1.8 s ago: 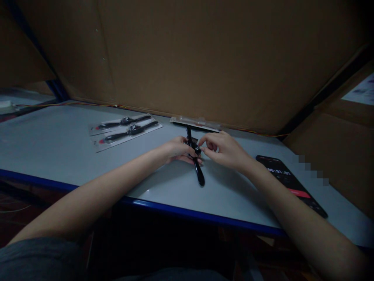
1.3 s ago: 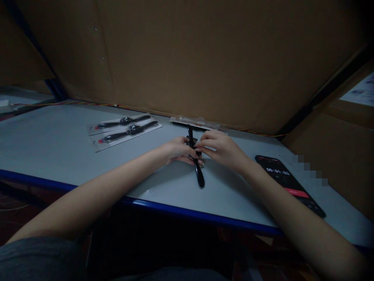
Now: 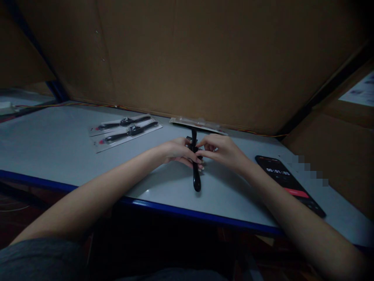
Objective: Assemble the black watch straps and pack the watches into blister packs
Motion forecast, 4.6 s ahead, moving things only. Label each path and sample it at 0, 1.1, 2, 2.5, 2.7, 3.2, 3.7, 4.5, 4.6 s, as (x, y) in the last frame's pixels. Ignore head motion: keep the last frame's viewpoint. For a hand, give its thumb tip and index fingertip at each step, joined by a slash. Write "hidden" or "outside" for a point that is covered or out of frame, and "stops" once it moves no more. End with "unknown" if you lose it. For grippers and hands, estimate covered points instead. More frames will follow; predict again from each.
left hand: (204, 164)/(203, 153) (200, 158)/(199, 147) (204, 162)/(200, 150) (202, 161)/(199, 149) (202, 161)/(199, 148) (203, 162)/(199, 147) (202, 161)/(199, 149) (203, 164)/(203, 152) (203, 163)/(204, 152)
right hand: (197, 154)/(201, 152) (201, 151)/(196, 150) (207, 149)/(198, 151) (207, 149)/(197, 149) (206, 151)/(199, 152) (200, 152)/(199, 153) (200, 152)/(197, 153) (199, 150)/(204, 155) (199, 148)/(204, 157)

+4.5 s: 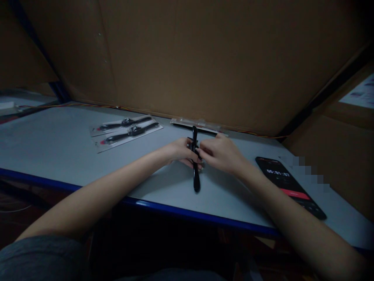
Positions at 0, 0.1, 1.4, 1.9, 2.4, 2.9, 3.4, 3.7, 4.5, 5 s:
black two-handled tool: (195, 155) (195, 155) (181, 143) (190, 149) (195, 115) (200, 140) (188, 138) (179, 136) stops
clear plastic blister shell: (199, 123) (199, 123) (201, 110) (189, 150) (201, 110) (202, 138) (187, 136) (179, 138) stops
yellow backing card: hidden hidden (199, 124) hidden hidden hidden hidden (202, 126) (207, 119) (215, 135)
left hand: (203, 165)/(204, 153) (203, 164)/(205, 153) (180, 125)/(188, 138) (195, 149)/(200, 145) (193, 130)/(200, 112) (189, 127)/(194, 107) (191, 130)/(192, 131) (181, 130)/(183, 130) (184, 127)/(182, 129) (185, 132)/(185, 130)
right hand: (199, 151)/(205, 156) (200, 149)/(204, 158) (207, 112)/(206, 108) (200, 148)/(191, 137) (229, 111)/(199, 134) (204, 142)/(199, 137) (198, 123)/(191, 129) (207, 128)/(202, 129) (211, 116)/(212, 118) (213, 126)/(209, 121)

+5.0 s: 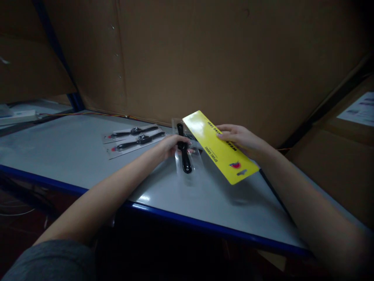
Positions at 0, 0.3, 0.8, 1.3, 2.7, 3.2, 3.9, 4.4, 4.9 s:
black two-handled tool: (183, 145) (170, 133) (164, 128) (164, 129) hidden hidden hidden (143, 128) (140, 129)
clear plastic blister shell: (185, 147) (169, 130) (163, 125) (163, 127) hidden hidden hidden (143, 127) (140, 129)
yellow backing card: (217, 145) (221, 158) (234, 160) (236, 159) (199, 151) (180, 140) (173, 142) (143, 131) (138, 135)
left hand: (189, 141)/(189, 139) (173, 130)/(171, 125) (166, 124)/(163, 120) (166, 124)/(164, 122) (199, 142)/(199, 140) (178, 132)/(178, 129) (181, 137)/(180, 131) (153, 127)/(157, 120) (155, 133)/(147, 126)
right hand: (216, 137)/(212, 131) (218, 150)/(215, 151) (223, 150)/(224, 154) (223, 148)/(224, 152) (200, 150)/(200, 162) (217, 137)/(219, 149) (219, 151)/(219, 149) (219, 145)/(220, 147) (210, 143)/(206, 140)

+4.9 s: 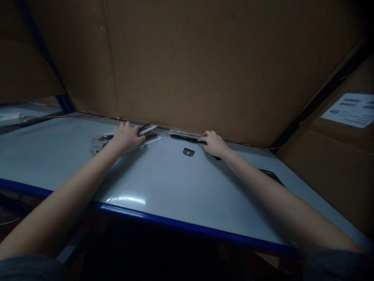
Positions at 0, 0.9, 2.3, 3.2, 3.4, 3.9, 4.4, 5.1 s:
clear plastic blister shell: (128, 132) (121, 136) stops
black two-handled tool: (194, 140) (192, 143) (168, 149) (182, 162) (178, 157) (176, 157) (180, 160) (181, 162)
flat metal blade: (188, 152) (188, 152) (191, 160) (187, 161) (183, 154) (180, 156) (183, 158) (184, 159)
small black cap plate: (217, 158) (217, 158) (217, 158) (217, 158) (217, 158) (214, 157) (196, 156) (190, 154)
left hand: (146, 136)/(139, 129) (167, 139)/(167, 137) (176, 143)/(177, 145) (191, 156)/(195, 157) (187, 156)/(187, 153) (184, 152)/(185, 151) (182, 149)/(189, 154) (189, 164)/(192, 158)
right hand: (202, 144)/(199, 142) (202, 143)/(199, 141) (193, 164)/(195, 154) (189, 152)/(195, 135) (206, 139)/(206, 138) (207, 161)/(213, 157) (192, 152)/(194, 147) (189, 148)/(193, 145)

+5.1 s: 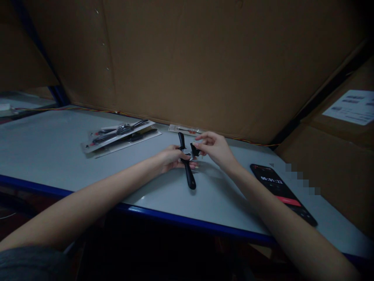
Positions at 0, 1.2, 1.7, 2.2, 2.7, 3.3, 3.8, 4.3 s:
small black cap plate: (195, 150) (195, 149) (190, 158) (187, 157) (186, 154) (187, 157) stops
small metal screw: hidden (224, 147) (224, 147) (224, 146) (203, 148) (188, 151) stops
left hand: (192, 159)/(195, 153) (195, 161)/(193, 151) (192, 158)/(197, 155) (190, 157)/(191, 154) (187, 148)/(193, 154) (188, 150)/(196, 156) (188, 151)/(195, 154) (188, 156)/(195, 155)
right hand: (193, 144)/(196, 141) (193, 143)/(193, 142) (188, 147)/(190, 143) (222, 147)/(223, 148) (203, 145)/(203, 146) (190, 150)/(190, 152) (190, 149)/(186, 150) (188, 149)/(190, 152)

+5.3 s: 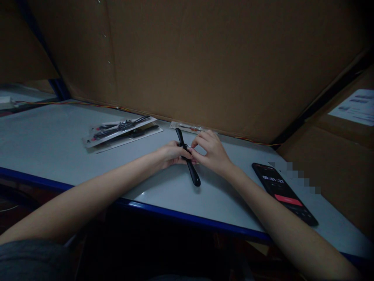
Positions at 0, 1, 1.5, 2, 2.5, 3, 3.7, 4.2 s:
right hand: (191, 150)/(193, 152) (190, 145)/(197, 154) (191, 151)/(192, 151) (194, 151)/(188, 155) (191, 150)/(188, 151) (190, 149)/(198, 158) (192, 153)/(190, 151) (194, 154)/(188, 154)

